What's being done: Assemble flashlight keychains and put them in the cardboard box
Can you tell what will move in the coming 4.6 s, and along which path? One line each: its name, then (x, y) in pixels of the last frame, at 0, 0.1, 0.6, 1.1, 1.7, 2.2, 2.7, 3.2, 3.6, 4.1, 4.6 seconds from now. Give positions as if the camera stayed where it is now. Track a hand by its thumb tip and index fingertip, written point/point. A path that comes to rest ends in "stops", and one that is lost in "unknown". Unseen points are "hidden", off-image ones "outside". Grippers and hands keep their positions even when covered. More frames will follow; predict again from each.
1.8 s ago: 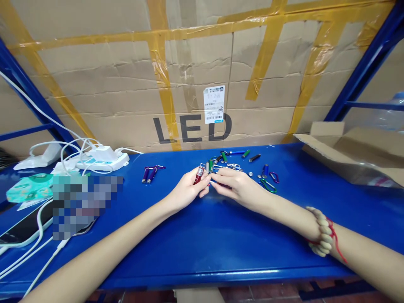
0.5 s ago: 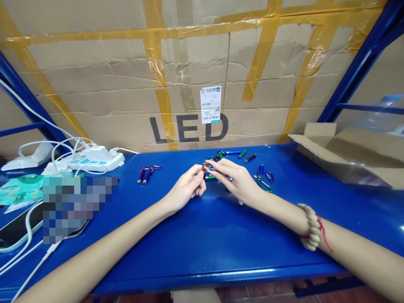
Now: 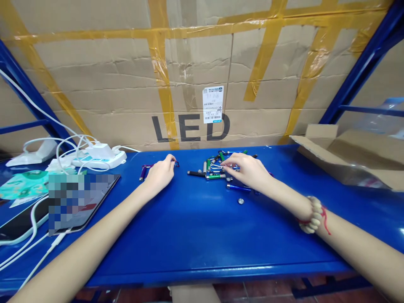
red flashlight keychain: (174, 162) (173, 165) (164, 171) (154, 177) stops
black flashlight body: (196, 173) (196, 173) (196, 173) (198, 175) (199, 177) (206, 177) (206, 180) (204, 182) (206, 181) hidden hidden
green flashlight body: (244, 154) (244, 154) (244, 154) (244, 154) (244, 154) (244, 155) (238, 156) (215, 163) (203, 172) (209, 196) (205, 186)
left hand: (174, 163)/(176, 162) (170, 166)/(172, 165) (173, 167)/(174, 163) (197, 179)/(198, 176) (200, 181)/(199, 177) (204, 181)/(206, 176) (204, 179)/(208, 174) (206, 174)/(207, 182) (202, 167)/(204, 169) (216, 202)/(217, 195) (212, 189)/(211, 185)
right hand: (225, 167)/(221, 166) (228, 165)/(226, 167) (219, 180)/(217, 176) (242, 151)/(237, 150) (248, 162)/(244, 162) (239, 159)/(239, 149) (238, 163)/(237, 160) (220, 165)/(216, 158) (220, 168)/(215, 166) (237, 173)/(239, 172) (251, 165)/(249, 165)

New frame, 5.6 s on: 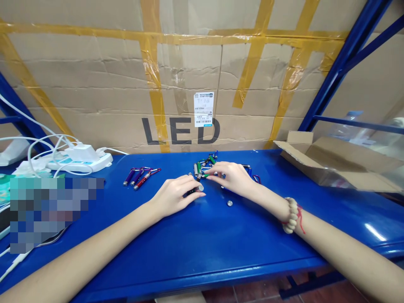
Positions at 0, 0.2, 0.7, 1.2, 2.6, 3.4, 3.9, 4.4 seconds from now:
silver button battery: (203, 175) (199, 179) (197, 183) (195, 181) hidden hidden hidden hidden
silver button battery: hidden hidden hidden hidden (236, 176) (230, 174) (199, 184) (198, 185)
left hand: (203, 194)/(202, 190) (200, 190)/(197, 191) (198, 187)/(193, 191) (197, 184)/(195, 182) (200, 185)/(196, 184) (200, 188)/(196, 188) (201, 190)/(197, 188) (201, 191)/(196, 190)
right hand: (208, 177)/(206, 177) (204, 178)/(199, 175) (201, 184)/(195, 178) (202, 186)/(198, 180) (245, 179)/(241, 176) (231, 174)/(234, 174) (202, 186)/(200, 185) (201, 187)/(200, 184)

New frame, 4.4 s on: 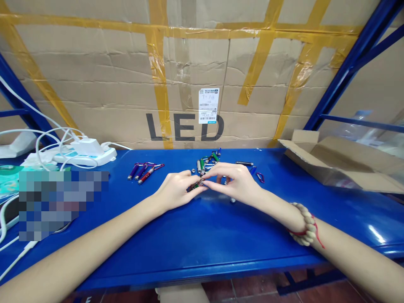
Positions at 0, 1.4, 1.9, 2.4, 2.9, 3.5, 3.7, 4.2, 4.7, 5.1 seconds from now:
right hand: (206, 183)/(204, 180) (209, 180)/(205, 178) (217, 162)/(218, 169) (229, 180)/(234, 180) (225, 166)/(223, 163) (216, 177)/(212, 161) (214, 177)/(211, 161) (214, 173)/(211, 164) (213, 167)/(211, 157) (215, 167)/(214, 166)

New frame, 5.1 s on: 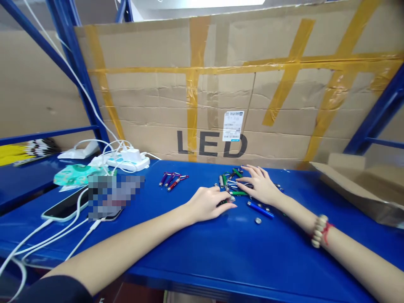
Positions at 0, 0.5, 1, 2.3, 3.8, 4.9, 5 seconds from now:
green flashlight body: (226, 200) (228, 202) (224, 194) (222, 194) (227, 193) stops
flashlight end cap with keychain clip: hidden hidden hidden (236, 183) (233, 190) stops
left hand: (235, 206)/(230, 202) (237, 209)/(231, 203) (231, 199)/(228, 200) (232, 198)/(227, 199) (231, 195)/(230, 199) (229, 196)/(234, 195) (229, 195)/(236, 191)
right hand: (238, 183)/(237, 182) (242, 187)/(240, 188) (244, 183)/(244, 185) (241, 185)/(235, 183) (234, 193)/(232, 190) (234, 196)/(237, 201) (233, 194)/(236, 199)

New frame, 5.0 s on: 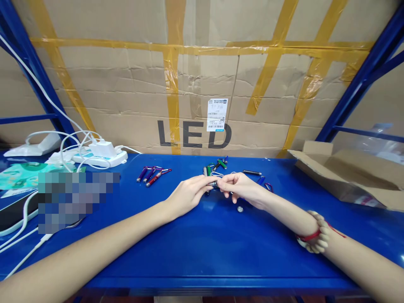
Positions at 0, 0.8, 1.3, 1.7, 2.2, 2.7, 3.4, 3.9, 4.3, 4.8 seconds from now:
left hand: (211, 187)/(218, 182) (211, 188)/(219, 183) (211, 190)/(215, 189) (211, 193)/(212, 197) (211, 192)/(211, 196) (211, 183)/(215, 180) (212, 186)/(216, 184) (212, 186)/(214, 183) stops
right hand: (214, 185)/(218, 190) (227, 182)/(219, 183) (226, 185)/(221, 189) (217, 191)/(219, 192) (215, 191)/(219, 193) (228, 168)/(233, 170) (231, 180)/(230, 176) (231, 163)/(228, 163) (233, 161)/(229, 162) (218, 184)/(218, 184)

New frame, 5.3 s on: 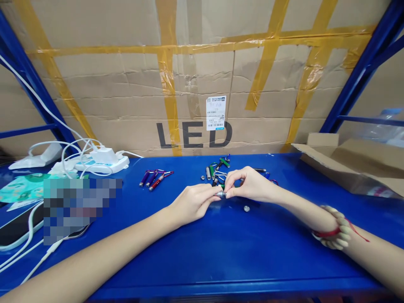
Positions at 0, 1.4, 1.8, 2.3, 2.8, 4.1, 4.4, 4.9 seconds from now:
right hand: (223, 196)/(226, 195) (223, 188)/(224, 190) (224, 189)/(225, 192) (220, 197)/(224, 197) (216, 192)/(222, 195) (219, 188)/(225, 183) (223, 187)/(223, 187) (222, 193)/(224, 191)

